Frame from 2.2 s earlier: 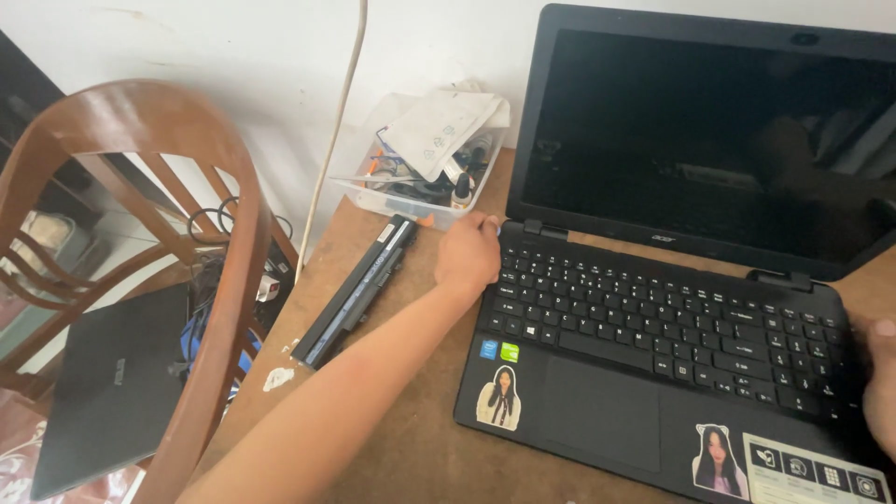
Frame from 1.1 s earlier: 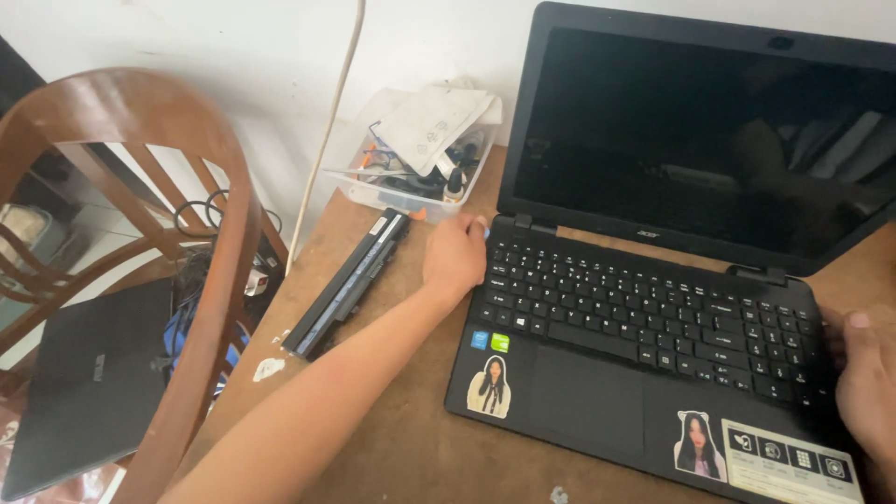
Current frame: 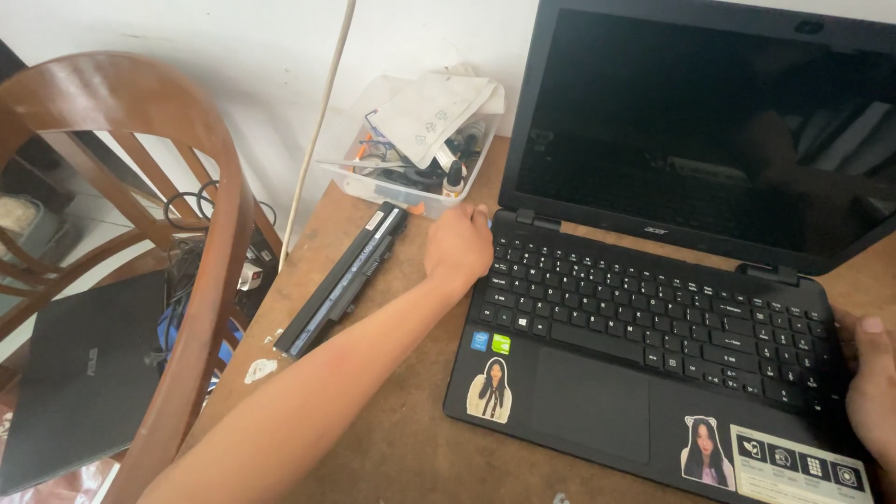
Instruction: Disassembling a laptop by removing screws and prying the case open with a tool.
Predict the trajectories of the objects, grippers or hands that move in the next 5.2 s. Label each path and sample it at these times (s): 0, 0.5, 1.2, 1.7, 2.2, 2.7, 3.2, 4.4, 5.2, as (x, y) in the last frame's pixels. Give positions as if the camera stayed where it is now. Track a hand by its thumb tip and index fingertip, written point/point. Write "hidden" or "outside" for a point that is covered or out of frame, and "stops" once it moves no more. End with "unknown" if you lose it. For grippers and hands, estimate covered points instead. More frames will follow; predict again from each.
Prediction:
small blue plastic pry pick: hidden hidden (473, 279) (486, 288) (502, 301) (524, 317) (642, 382) outside outside
left hand: (477, 207)/(482, 234) (468, 259)/(460, 298) (469, 258)/(461, 289) (487, 205)/(482, 232) (499, 208)/(484, 229) (544, 313)/(531, 344) (659, 395)/(635, 417) outside/(791, 422) (746, 326)/(685, 262)
right hand: (867, 318)/(815, 306) (869, 321)/(809, 309) (886, 323)/(822, 312) (873, 322)/(830, 316) (829, 333)/(844, 313) (541, 352)/(540, 300) (650, 406)/(646, 370) outside outside

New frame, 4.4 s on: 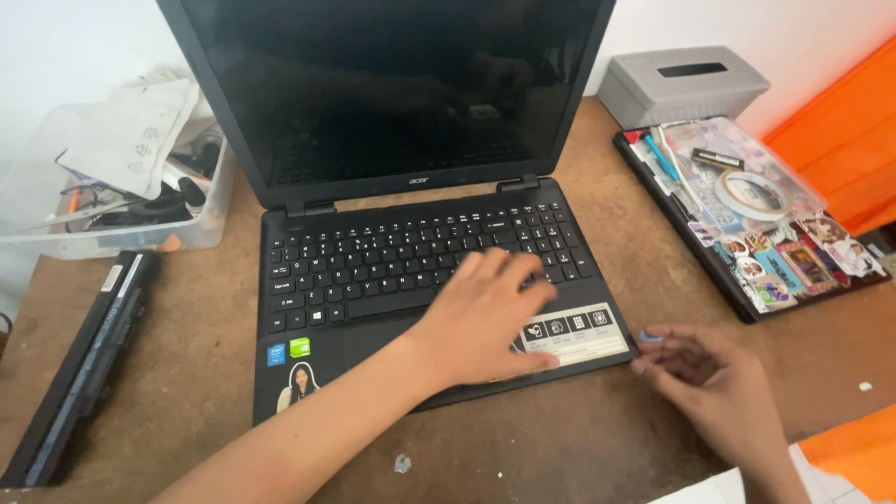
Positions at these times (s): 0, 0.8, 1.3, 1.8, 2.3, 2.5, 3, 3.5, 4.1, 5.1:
small blue plastic pry pick: (650, 337) (650, 332) (656, 331) (655, 333) (654, 330) (646, 328) (647, 330) (631, 306) (600, 243) (585, 212)
left hand: (554, 366)/(548, 295) (494, 233)/(446, 196) (501, 266)/(447, 204) (536, 399)/(533, 306) (619, 374)/(612, 315) (618, 366)/(609, 324) (607, 356)/(590, 359) (587, 354)/(601, 345) stops
right hand: (643, 373)/(645, 336) (623, 370)/(646, 324) (631, 365)/(656, 323) (630, 368)/(654, 327) (634, 367)/(656, 322) (658, 339)/(656, 320) (650, 341)/(645, 325) (636, 307)/(628, 299) (603, 247)/(598, 245) (586, 211)/(584, 208)

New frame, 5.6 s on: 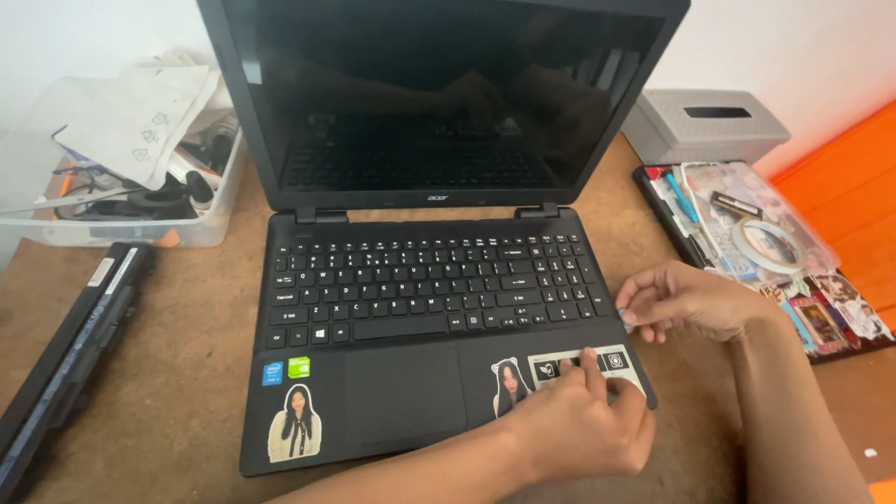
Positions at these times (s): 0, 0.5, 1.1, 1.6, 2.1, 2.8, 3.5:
small blue plastic pry pick: (624, 318) (627, 318) (615, 292) (644, 351) (644, 354) (644, 372) hidden
left hand: (615, 404)/(616, 404) (618, 404)/(614, 408) (610, 406)/(613, 404) (635, 414)/(638, 404) (646, 418)/(655, 405) (653, 415)/(661, 411) (654, 410)/(649, 412)
right hand: (634, 325)/(624, 317) (632, 324)/(621, 317) (622, 296)/(610, 286) (648, 354)/(628, 353) (645, 353)/(625, 350) (648, 379)/(638, 373) (646, 378)/(638, 370)

